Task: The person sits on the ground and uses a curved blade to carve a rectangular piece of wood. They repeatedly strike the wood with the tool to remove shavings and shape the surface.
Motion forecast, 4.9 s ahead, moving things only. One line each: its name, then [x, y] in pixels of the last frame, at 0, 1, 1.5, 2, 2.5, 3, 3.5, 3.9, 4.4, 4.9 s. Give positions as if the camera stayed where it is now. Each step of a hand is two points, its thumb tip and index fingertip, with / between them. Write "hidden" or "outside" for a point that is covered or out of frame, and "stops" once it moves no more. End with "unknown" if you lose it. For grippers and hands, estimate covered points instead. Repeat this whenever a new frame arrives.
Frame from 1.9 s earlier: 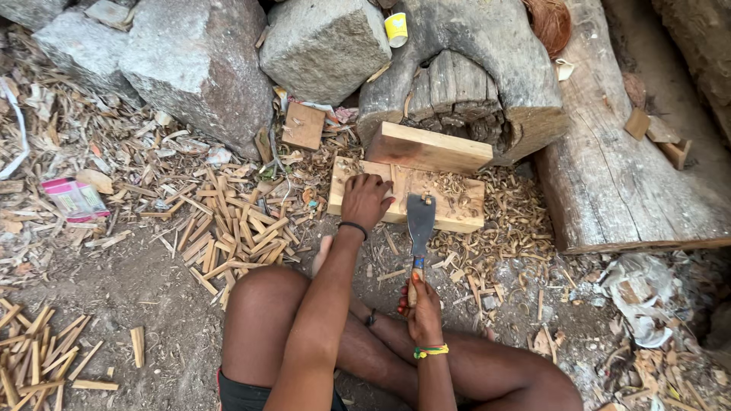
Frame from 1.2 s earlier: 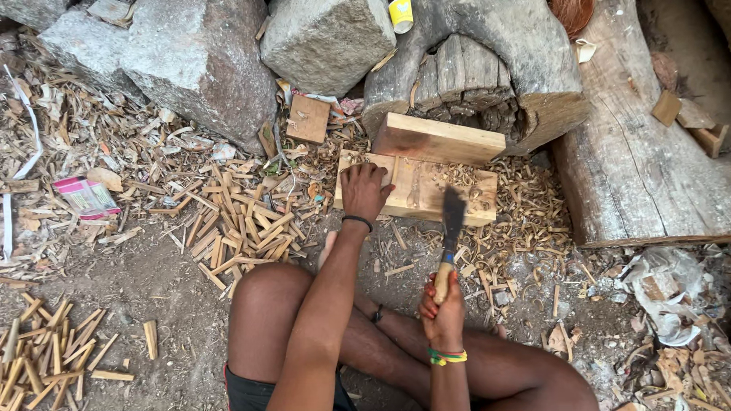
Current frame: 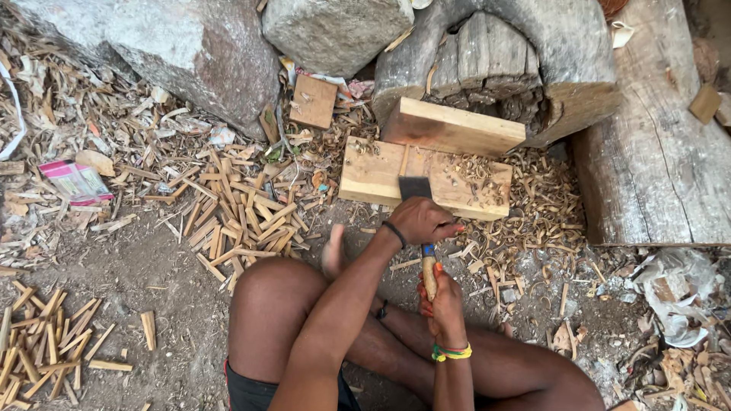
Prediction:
wide-bladed chisel with wooden handle: [425, 235] [422, 233] [412, 233] [419, 232] [412, 227] [414, 214] [421, 213] [434, 235] [424, 234] [418, 233]
left hand: [461, 231]/[438, 231] [458, 224]/[439, 224] [452, 220]/[440, 218] [453, 217]/[449, 214] [453, 217]/[437, 215] [451, 200]/[442, 199] [470, 211]/[452, 209] [478, 241]/[464, 227] [465, 237]/[459, 215] [459, 235]/[454, 209]
right hand: [441, 265]/[422, 277] [437, 265]/[419, 276] [418, 268]/[403, 278] [430, 264]/[414, 275] [415, 258]/[400, 272] [415, 244]/[400, 257] [433, 237]/[414, 245] [445, 262]/[429, 279] [439, 263]/[423, 277] [426, 265]/[412, 278]

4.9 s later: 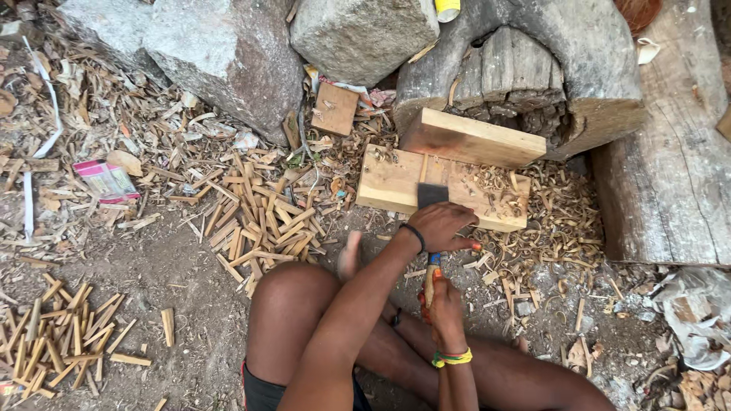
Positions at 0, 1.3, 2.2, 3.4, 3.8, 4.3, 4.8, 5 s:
wide-bladed chisel with wooden handle: [434, 243] [479, 262] [457, 253] [441, 247] [439, 230] [446, 214] [461, 252] [456, 252]
left hand: [477, 247]/[473, 220] [423, 202]/[413, 169] [427, 201]/[419, 177] [481, 237]/[482, 216] [472, 207]/[484, 196] [484, 195]/[494, 178] [502, 254]/[497, 245] [499, 256]/[494, 242]
right hand: [442, 275]/[427, 287] [473, 288]/[457, 295] [453, 282]/[441, 287] [454, 280]/[436, 289] [446, 263]/[429, 272] [455, 242]/[433, 254] [474, 283]/[455, 294] [470, 280]/[454, 296]

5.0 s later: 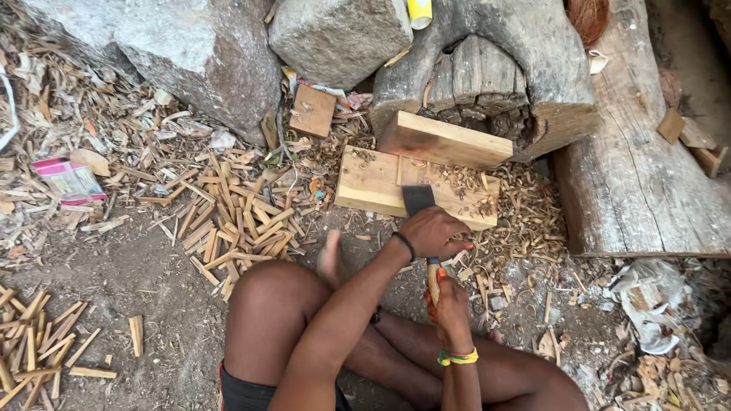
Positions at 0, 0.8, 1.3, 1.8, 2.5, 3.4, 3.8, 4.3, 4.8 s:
wide-bladed chisel with wooden handle: [431, 247] [418, 245] [418, 241] [419, 220] [431, 225] [414, 219] [418, 218] [453, 257] [441, 252]
left hand: [469, 247]/[464, 235] [458, 237]/[451, 220] [452, 229]/[449, 223] [458, 213]/[453, 205] [473, 223]/[468, 207] [456, 214]/[454, 186] [452, 210]/[448, 182] [403, 200]/[401, 175] [407, 190]/[395, 165]
right hand: [445, 273]/[430, 288] [427, 276]/[412, 290] [427, 270]/[413, 284] [423, 248]/[411, 261] [439, 256]/[423, 267] [419, 246]/[405, 260] [425, 245]/[409, 257] [455, 287]/[439, 296] [447, 283]/[432, 292]

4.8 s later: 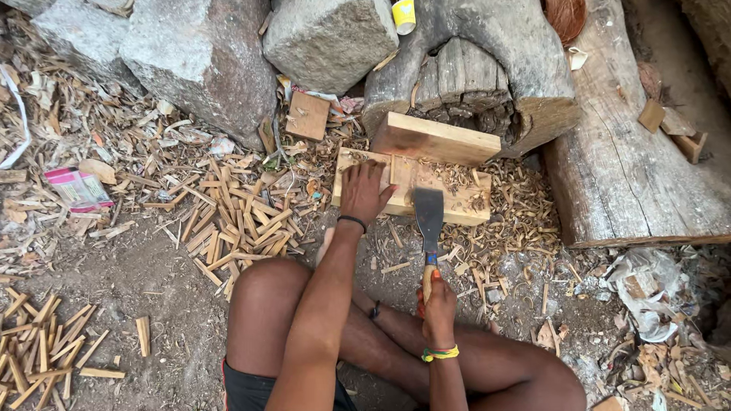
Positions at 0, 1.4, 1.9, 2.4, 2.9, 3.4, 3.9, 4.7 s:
wide-bladed chisel with wooden handle: [431, 245] [405, 216] [409, 227] [405, 221] [405, 216] [468, 246] [440, 239] [460, 268]
thin pale wooden peg: [391, 170] [391, 170] [391, 170] [391, 170] [391, 170] [391, 170] [398, 168] [286, 256]
left hand: [395, 187]/[383, 165] [437, 206]/[439, 188] [448, 216]/[440, 208] [439, 202]/[426, 206] [437, 202]/[428, 200] [401, 189]/[380, 165] [392, 177]/[385, 171] [275, 282]/[268, 273]
right hand: [437, 275]/[424, 284] [411, 238]/[399, 260] [421, 256]/[407, 269] [414, 247]/[401, 263] [407, 235]/[397, 254] [464, 276]/[443, 279] [440, 269]/[425, 279] [463, 277]/[449, 289]

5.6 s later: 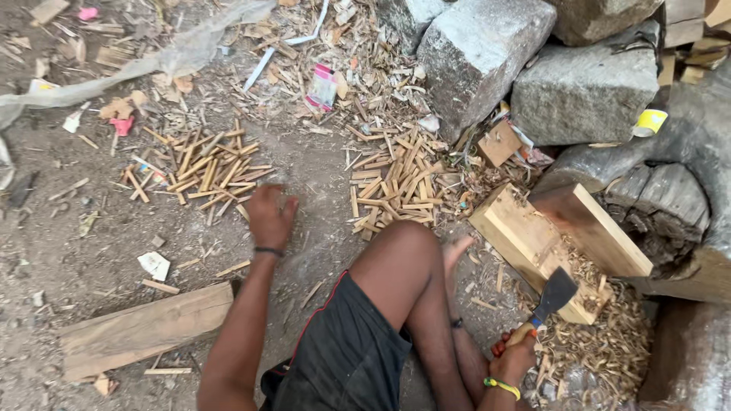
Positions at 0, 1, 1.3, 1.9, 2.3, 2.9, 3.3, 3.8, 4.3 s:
wide-bladed chisel with wooden handle: [540, 315] [532, 316] [524, 315] [521, 318] [512, 316] [513, 309] [511, 309] [507, 307] [507, 293]
short brown wooden stick: hidden hidden hidden hidden [410, 186] [523, 223] [525, 229] stops
left hand: [296, 201]/[281, 189] [360, 172]/[354, 166] [361, 175]/[355, 170] [362, 180]/[355, 171] [421, 197]/[409, 188] [524, 243]/[515, 235] [531, 236]/[512, 222] [550, 303]/[555, 280] [548, 310]/[549, 293]
right hand: [537, 332]/[517, 333] [525, 334]/[504, 333] [516, 332]/[497, 331] [510, 334]/[492, 334] [499, 334]/[481, 334] [499, 326]/[481, 327] [499, 327]/[481, 328] [494, 328]/[477, 330] [494, 321]/[475, 325]

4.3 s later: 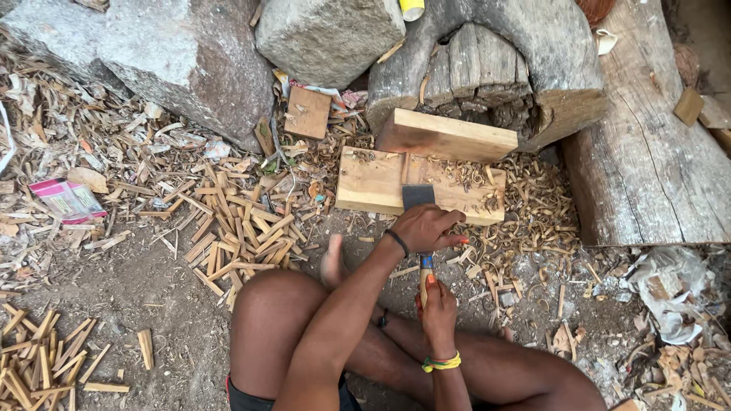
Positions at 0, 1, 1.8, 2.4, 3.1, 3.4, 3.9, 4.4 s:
wide-bladed chisel with wooden handle: [425, 245] [420, 232] [439, 233] [455, 256] [453, 253] [454, 256] [427, 251] [420, 246]
left hand: [465, 241]/[459, 219] [462, 218]/[444, 209] [475, 224]/[464, 216] [408, 196]/[408, 169] [409, 192]/[411, 165] [433, 198]/[415, 155] [471, 248]/[464, 231] [462, 235]/[457, 219]
right hand: [432, 278]/[420, 292] [423, 265]/[410, 279] [445, 253]/[421, 261] [457, 287]/[442, 296] [449, 285]/[440, 290] [453, 287]/[439, 292] [435, 285]/[419, 296] [430, 279]/[415, 293]

